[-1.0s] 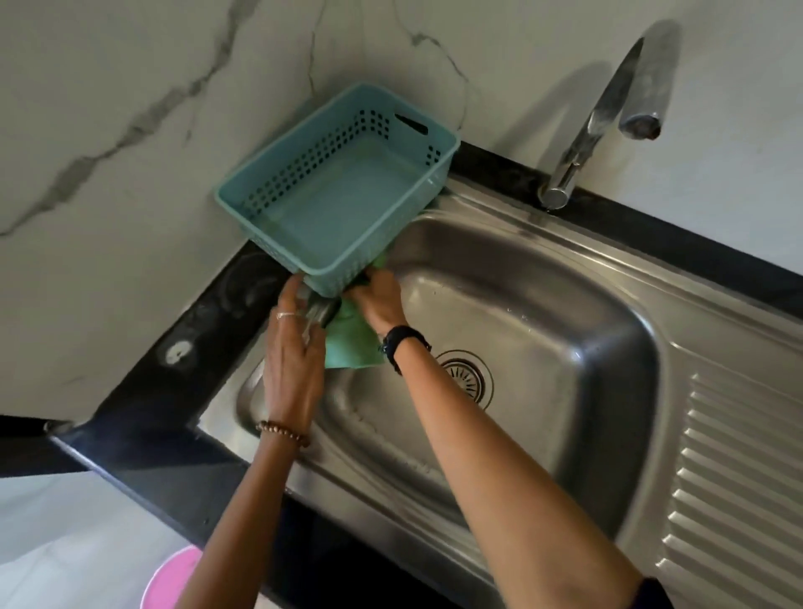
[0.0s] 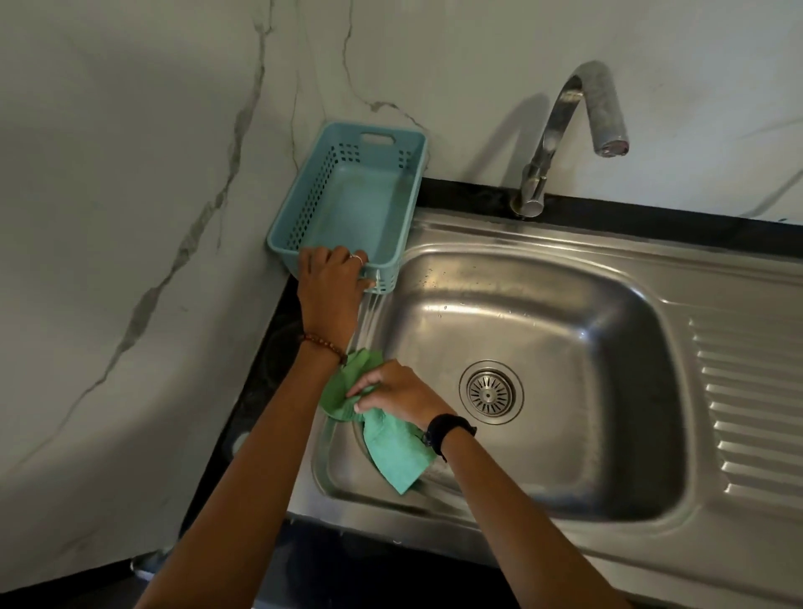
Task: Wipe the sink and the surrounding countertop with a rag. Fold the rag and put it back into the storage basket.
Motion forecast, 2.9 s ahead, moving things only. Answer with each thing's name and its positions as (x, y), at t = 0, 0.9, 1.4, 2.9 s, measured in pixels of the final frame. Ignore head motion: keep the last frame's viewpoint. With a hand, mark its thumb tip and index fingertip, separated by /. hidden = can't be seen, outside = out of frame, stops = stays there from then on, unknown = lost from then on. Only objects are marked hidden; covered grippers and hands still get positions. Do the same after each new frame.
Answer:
green rag: (383, 427) (503, 354) (497, 375) (458, 348)
left hand: (370, 272)/(359, 254) (386, 302)/(461, 311) (433, 299)/(488, 315) (439, 339)/(440, 290)
right hand: (358, 406)/(348, 396) (535, 343)/(516, 343) (634, 288)/(524, 326) (494, 293)/(495, 289)

